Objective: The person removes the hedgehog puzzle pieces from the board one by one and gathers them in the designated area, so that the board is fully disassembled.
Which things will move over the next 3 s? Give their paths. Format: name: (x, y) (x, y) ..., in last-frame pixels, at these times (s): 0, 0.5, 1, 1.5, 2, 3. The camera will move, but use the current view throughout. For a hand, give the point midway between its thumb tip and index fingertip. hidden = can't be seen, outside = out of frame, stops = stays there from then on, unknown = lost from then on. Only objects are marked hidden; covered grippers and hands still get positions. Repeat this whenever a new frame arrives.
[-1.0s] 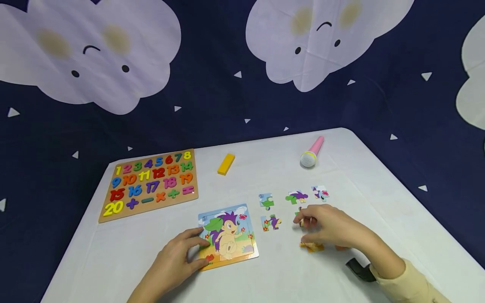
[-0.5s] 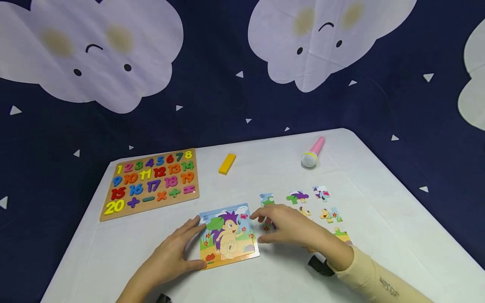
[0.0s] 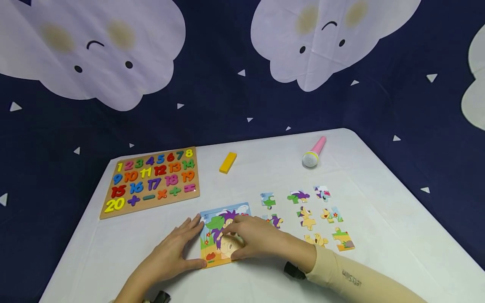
jigsaw corner piece with red apple and purple spines: (211, 256) (211, 256) (211, 254) (213, 252) (246, 245) (278, 248)
right hand: (228, 247) (215, 256) (214, 255) (215, 253) (245, 245) (280, 249)

